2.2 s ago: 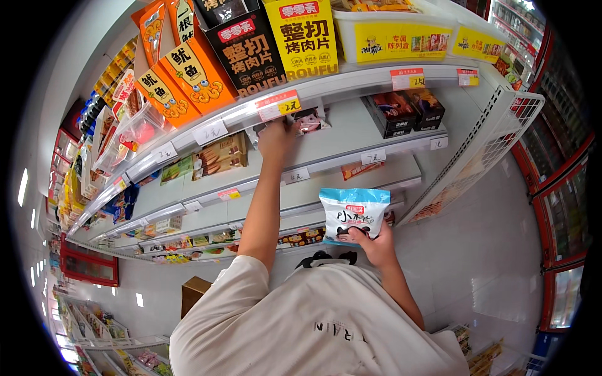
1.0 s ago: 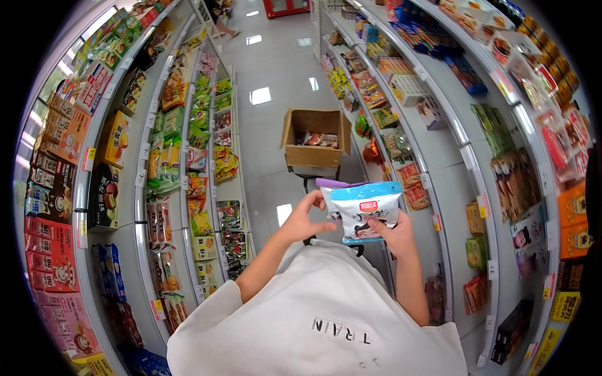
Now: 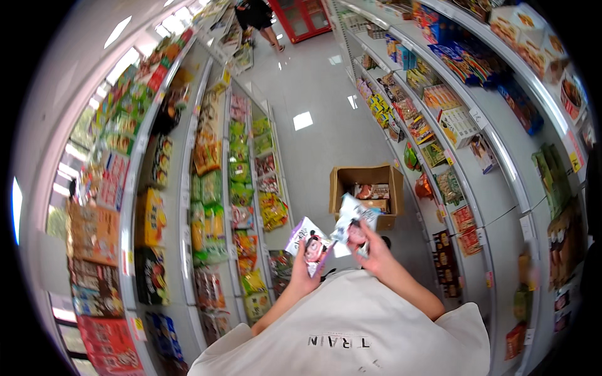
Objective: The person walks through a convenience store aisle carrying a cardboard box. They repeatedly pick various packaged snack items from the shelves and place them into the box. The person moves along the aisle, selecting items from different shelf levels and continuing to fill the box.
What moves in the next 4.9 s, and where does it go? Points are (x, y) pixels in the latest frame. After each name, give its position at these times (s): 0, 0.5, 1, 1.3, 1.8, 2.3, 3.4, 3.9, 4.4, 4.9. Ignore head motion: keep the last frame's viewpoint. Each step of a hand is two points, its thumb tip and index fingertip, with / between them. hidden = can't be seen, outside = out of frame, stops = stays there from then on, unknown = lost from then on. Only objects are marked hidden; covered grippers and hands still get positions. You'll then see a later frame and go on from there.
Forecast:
blue and white snack bag: (356, 224) (390, 180) (392, 199) (365, 207) (379, 207) (375, 200) hidden hidden hidden hidden
purple and white snack bag: (309, 244) (332, 179) (313, 167) (323, 158) (312, 154) (314, 154) (376, 203) (377, 195) stops
left hand: (299, 241)/(312, 242) (316, 181)/(323, 183) (303, 171)/(314, 178) (320, 161)/(328, 171) (311, 160)/(315, 168) (307, 157)/(310, 161) (317, 203)/(331, 194) (329, 199)/(340, 196) (339, 197)/(344, 197) (329, 203)/(336, 203)
right hand: (370, 217)/(361, 223) (403, 181)/(394, 180) (394, 199)/(393, 200) (369, 207)/(367, 208) (381, 203)/(379, 207) (373, 197)/(361, 207) (375, 209)/(372, 211) (363, 201)/(363, 205) (342, 221)/(346, 219) (364, 242)/(367, 241)

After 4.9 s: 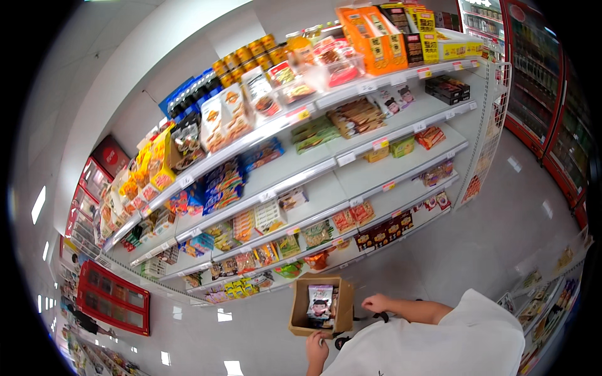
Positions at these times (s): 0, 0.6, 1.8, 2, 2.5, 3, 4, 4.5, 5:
bunch of tan Franzzi cookie packs: (357, 118) (357, 118) (360, 124) (356, 128) (358, 131) (347, 158) (364, 160) (363, 158) (374, 186)
tan Franzzi cookie packs: hidden hidden hidden hidden hidden (354, 111) (357, 132) (364, 135) (354, 129)
left hand: (325, 340)/(326, 334) (380, 314)/(380, 313) (349, 138)/(348, 125) (347, 139)/(347, 126) (347, 139)/(345, 125) (361, 143)/(348, 148) (350, 149)/(356, 137) (350, 151)/(356, 137) (364, 183)/(364, 171)
right hand: (365, 308)/(364, 306) (477, 297)/(476, 291) (374, 123)/(366, 110) (367, 132)/(357, 117) (366, 134)/(357, 118) (364, 149)/(348, 132) (373, 139)/(366, 127) (360, 129)/(356, 122) (365, 135)/(349, 123)

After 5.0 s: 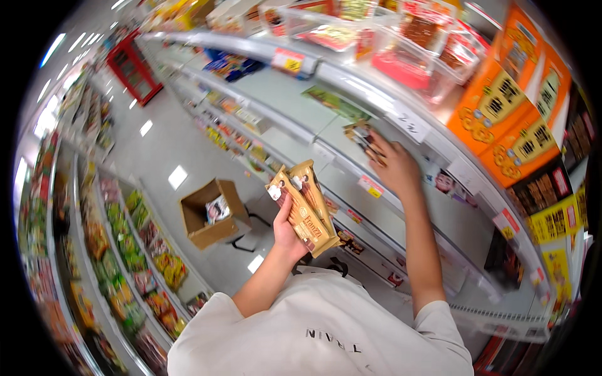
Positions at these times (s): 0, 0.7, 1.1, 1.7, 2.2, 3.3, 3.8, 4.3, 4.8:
bunch of tan Franzzi cookie packs: (304, 209) (259, 277) (242, 229) (174, 224) (190, 261) (203, 239) (211, 267) (238, 277) (200, 244)
tan Franzzi cookie packs: (367, 144) (272, 258) (256, 213) (212, 188) (207, 218) hidden (210, 227) stops
tan Franzzi cookie pack: hidden hidden hidden hidden hidden (194, 227) (216, 203) (220, 221) hidden
left hand: (286, 197)/(310, 188) (241, 273)/(259, 260) (220, 223)/(243, 211) (153, 227)/(168, 210) (170, 270)/(175, 251) (188, 248)/(192, 235) (198, 274)/(201, 263) (224, 288)/(224, 279) (187, 243)/(194, 237)
right hand: (372, 163)/(374, 132) (283, 264)/(273, 242) (261, 218)/(259, 205) (218, 186)/(217, 183) (216, 225)/(209, 215) (203, 226)/(201, 225) (215, 205)/(210, 200) (211, 219)/(213, 215) (215, 209)/(215, 213)

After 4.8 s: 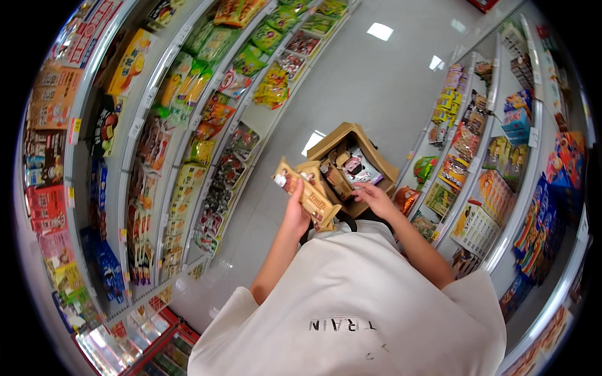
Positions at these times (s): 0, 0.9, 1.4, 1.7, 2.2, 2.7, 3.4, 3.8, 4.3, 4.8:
bunch of tan Franzzi cookie packs: (307, 193) (290, 220) (309, 202) (346, 188) (337, 184) (346, 182) stops
left hand: (300, 182)/(313, 181) (288, 210)/(290, 208) (308, 191)/(312, 189) (343, 181)/(346, 182) (339, 210)/(339, 202) (308, 240)/(309, 239) (270, 242)/(275, 241) (288, 274)/(294, 269) (285, 290)/(293, 287) (270, 299)/(273, 293)
right hand: (359, 191)/(354, 184) (366, 171)/(365, 150) (345, 193)/(345, 181) (349, 199)/(348, 192) (341, 190)/(342, 181) (369, 178)/(370, 173) (280, 229)/(279, 224) (261, 226)/(261, 221) (235, 258)/(237, 257) (211, 294)/(216, 296)

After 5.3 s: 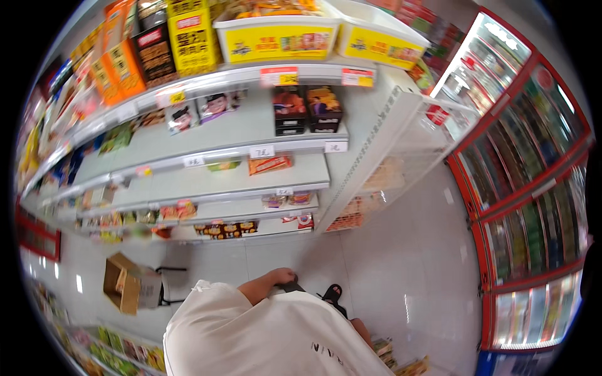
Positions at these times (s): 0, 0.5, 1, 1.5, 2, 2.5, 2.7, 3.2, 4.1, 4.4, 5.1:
left hand: (293, 280)/(292, 281) (273, 320)/(270, 318) (279, 323)/(280, 321) (239, 325)/(241, 325) (255, 349)/(256, 349) (214, 363)/(216, 362) (207, 364)/(209, 363) (191, 367)/(194, 367) (148, 346)/(151, 345) (137, 331)/(141, 331) (128, 343)/(131, 343)
right hand: (347, 326)/(349, 324) (345, 308)/(347, 307) (315, 308)/(313, 305) (281, 293)/(281, 290) (227, 298)/(223, 298) (82, 337)/(85, 345) unknown

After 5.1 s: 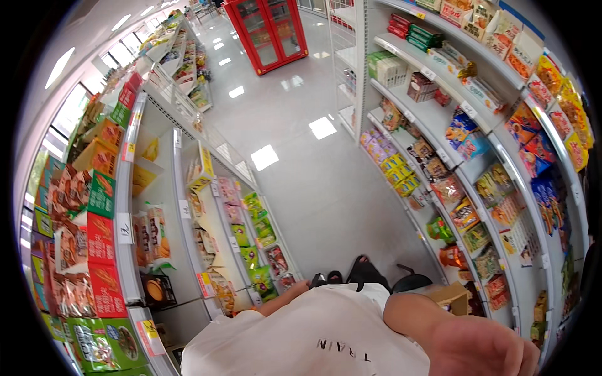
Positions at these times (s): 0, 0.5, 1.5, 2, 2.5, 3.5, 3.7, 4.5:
green and white snack box: (389, 70) (389, 70) (389, 70) (389, 70) (378, 72) (364, 68) (352, 73) (348, 66)
left hand: (311, 288)/(310, 286) (295, 244)/(291, 242) (285, 168)/(285, 173) (312, 137)/(313, 139) (370, 69)/(376, 64) (357, 60)/(362, 55) (348, 59)/(352, 56) (341, 50)/(347, 46)

